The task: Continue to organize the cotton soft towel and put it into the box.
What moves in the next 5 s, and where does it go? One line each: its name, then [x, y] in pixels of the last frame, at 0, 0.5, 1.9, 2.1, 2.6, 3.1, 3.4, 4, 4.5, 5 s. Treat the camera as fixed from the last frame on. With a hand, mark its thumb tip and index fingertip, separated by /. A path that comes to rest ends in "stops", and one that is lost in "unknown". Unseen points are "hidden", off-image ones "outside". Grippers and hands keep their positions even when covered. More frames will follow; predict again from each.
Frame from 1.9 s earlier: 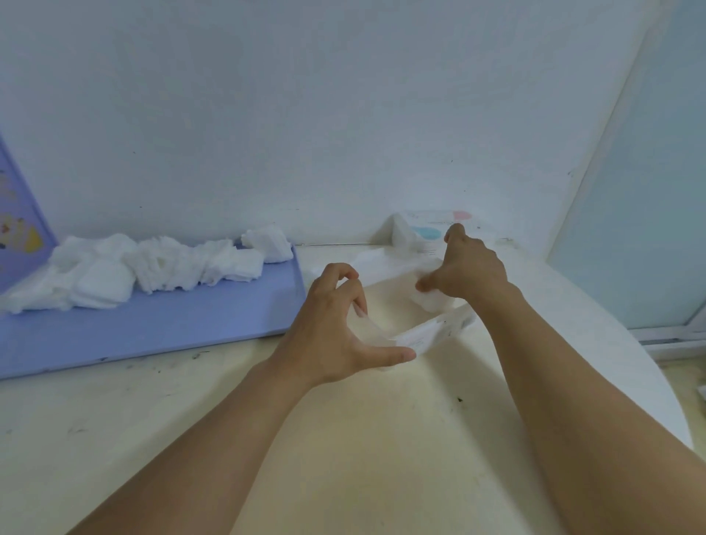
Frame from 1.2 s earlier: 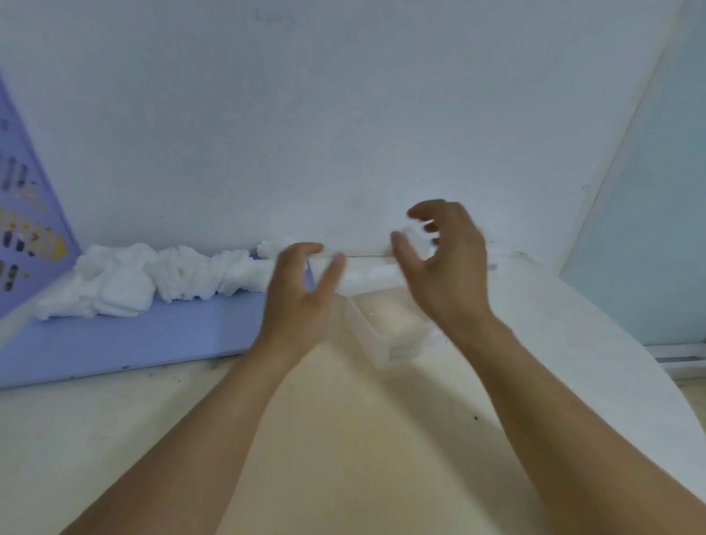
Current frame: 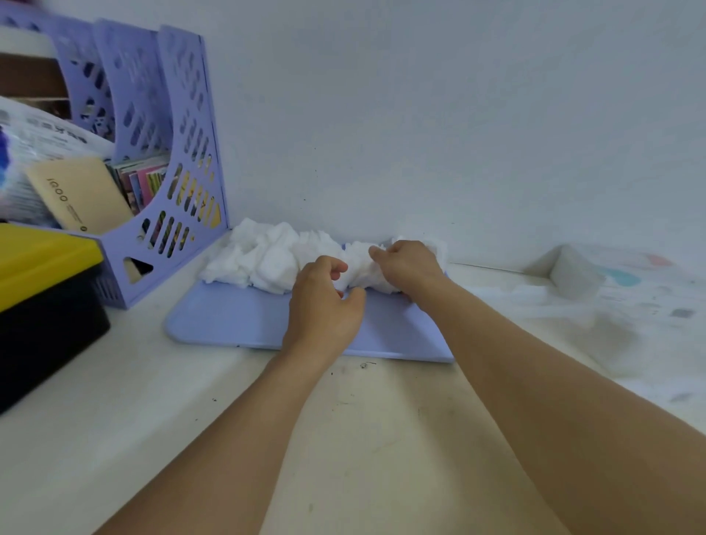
stack of white cotton pads: [377, 274] [379, 289] [428, 277] [425, 272] [433, 286] [412, 282] [413, 283] [408, 281] stops
stack of white cotton pads: [357, 268] [353, 278] [389, 284] [367, 273] [384, 293] [360, 292] stops
left hand: [355, 285]/[346, 265] [353, 291]/[340, 267] [401, 289]/[396, 273] [372, 277]/[368, 263] [385, 255]/[371, 245] [387, 276]/[406, 274] [388, 286]/[408, 274] [384, 289]/[406, 269] [385, 287]/[403, 268] [396, 291]/[411, 272]
right hand: [372, 246]/[380, 267] [357, 281]/[373, 276] [420, 277]/[414, 260] [432, 283]/[424, 259] [447, 297]/[431, 269] [424, 288]/[423, 278] [428, 285]/[424, 282] [425, 283]/[424, 279] [424, 279]/[432, 274] [424, 283]/[425, 277]

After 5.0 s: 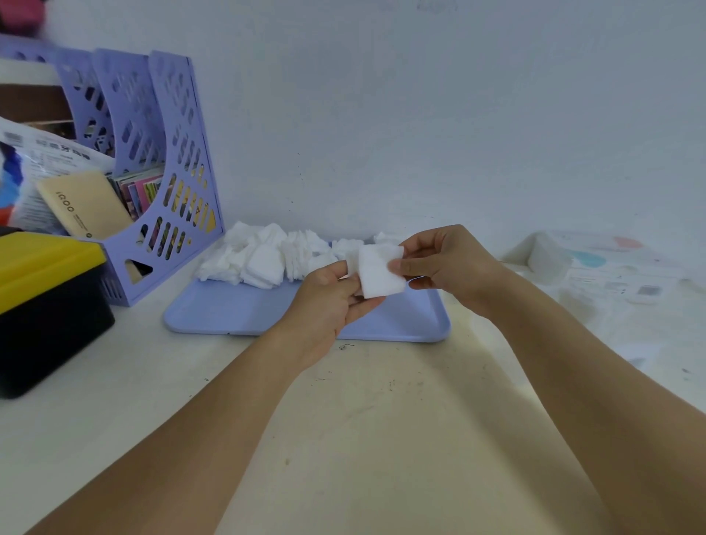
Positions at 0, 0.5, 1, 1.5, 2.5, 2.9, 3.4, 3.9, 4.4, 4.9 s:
clear plastic box: [596, 331] [596, 331] [596, 331] [596, 331] [596, 331] [596, 331] [596, 331] [596, 331] [615, 348] [590, 339]
stack of white cotton pads: [381, 270] [379, 269] [380, 270] [380, 278] [369, 271] [369, 277] [375, 249] [579, 265] [575, 324] [564, 313]
left hand: [369, 277]/[381, 260] [361, 268]/[374, 259] [359, 273]/[376, 262] [361, 278]/[380, 272] [364, 280]/[381, 262] [352, 261]/[376, 265] [387, 273]/[394, 245] [532, 289]/[512, 265] [552, 340]/[491, 340] [404, 254]/[399, 261]
right hand: [395, 269]/[397, 264] [397, 258]/[403, 256] [388, 248]/[395, 230] [377, 298]/[376, 271] [362, 261]/[375, 266] [348, 296]/[361, 285] [364, 225]/[370, 228] [559, 242]/[586, 259] [558, 304]/[567, 292] [453, 242]/[454, 257]

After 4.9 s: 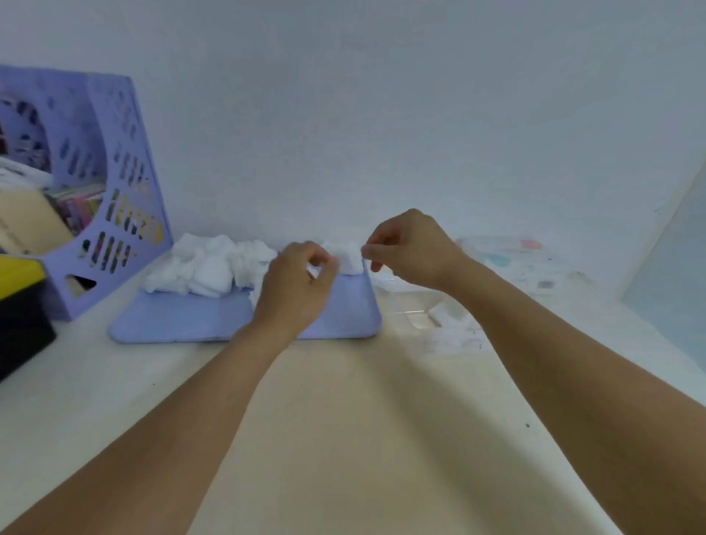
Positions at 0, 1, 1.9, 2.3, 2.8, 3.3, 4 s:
stack of white cotton pads: [258, 293] [317, 280] [345, 298] [349, 284] [352, 301] stops
left hand: [333, 262]/[329, 268] [306, 288]/[308, 285] [338, 321]/[353, 303] [332, 314]/[348, 301] [340, 327]/[359, 311] [343, 316]/[360, 311] [342, 317]/[358, 306]
right hand: [372, 250]/[374, 263] [313, 278]/[324, 250] [352, 283]/[348, 281] [376, 257]/[371, 256] [361, 283]/[351, 281] [357, 281]/[348, 280] [362, 283]/[356, 285]

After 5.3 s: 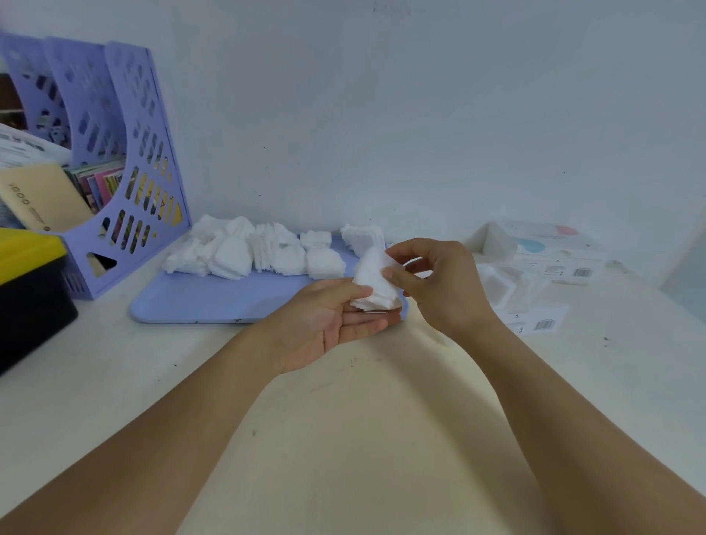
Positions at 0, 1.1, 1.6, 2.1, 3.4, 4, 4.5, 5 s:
stack of white cotton pads: [376, 281] [383, 287] [381, 286] [374, 287] [367, 274] [361, 277] [362, 269] [361, 270]
left hand: [371, 294]/[391, 293] [375, 299]/[396, 299] [374, 300]/[394, 298] [371, 304]/[393, 296] [366, 289]/[390, 285] [354, 279]/[372, 274] [364, 288]/[389, 281] [354, 295]/[381, 273]
right hand: [391, 267]/[386, 262] [405, 266]/[398, 268] [403, 266]/[397, 269] [387, 289]/[372, 287] [368, 285]/[365, 281] [396, 271]/[394, 267] [375, 286]/[370, 284] [366, 292]/[358, 270]

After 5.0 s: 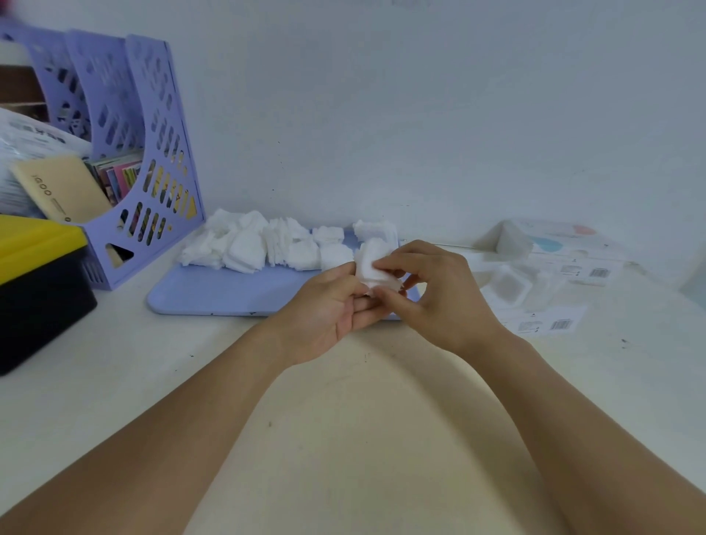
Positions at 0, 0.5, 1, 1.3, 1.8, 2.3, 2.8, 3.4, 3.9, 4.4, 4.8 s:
stack of white cotton pads: [376, 266] [375, 270] [373, 271] [377, 278] [371, 274] [376, 277] [376, 275] [374, 274] [372, 272] [385, 284] [388, 280]
left hand: [369, 291]/[396, 269] [366, 278]/[395, 264] [373, 285]/[396, 278] [367, 287]/[388, 281] [363, 274]/[392, 278] [363, 276]/[393, 277] [371, 272]/[398, 274] [371, 286]/[393, 278] [357, 269]/[386, 273] [368, 282]/[393, 281] [371, 293]/[396, 284]
right hand: [382, 288]/[374, 266] [390, 268]/[377, 267] [369, 283]/[374, 284] [412, 261]/[408, 259] [381, 287]/[387, 289] [363, 297]/[375, 277] [388, 281]/[382, 268] [398, 276]/[402, 280] [377, 287]/[378, 284] [364, 310]/[384, 283] [367, 302]/[393, 273]

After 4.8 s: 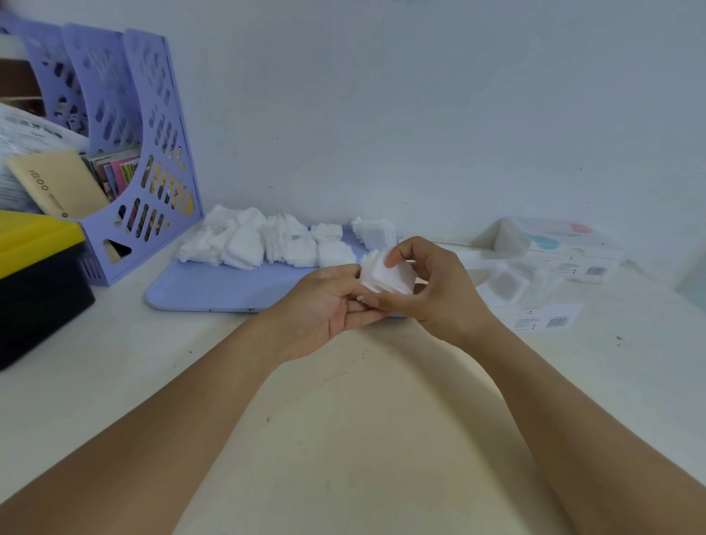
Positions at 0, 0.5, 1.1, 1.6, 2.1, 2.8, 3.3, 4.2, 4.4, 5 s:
clear plastic box: [515, 304] [515, 304] [515, 304] [515, 304] [515, 304] [515, 304] [495, 306] [505, 305] stops
stack of white cotton pads: [386, 277] [388, 278] [391, 278] [390, 286] [373, 281] [401, 260] [475, 294] [518, 287] [508, 284] [508, 286]
left hand: [369, 290]/[394, 281] [378, 299]/[400, 283] [364, 301]/[395, 283] [364, 292]/[399, 287] [376, 284]/[397, 281] [400, 266]/[395, 249] [483, 320]/[469, 305] [498, 298]/[484, 290] [481, 295]/[473, 283] [493, 296]/[480, 286]
right hand: [365, 298]/[391, 270] [374, 299]/[388, 267] [389, 293]/[393, 263] [370, 315]/[384, 276] [370, 245]/[398, 208] [394, 254]/[392, 257] [471, 285]/[498, 279] [524, 259]/[542, 281] [524, 254]/[528, 270] [521, 268]/[523, 235]

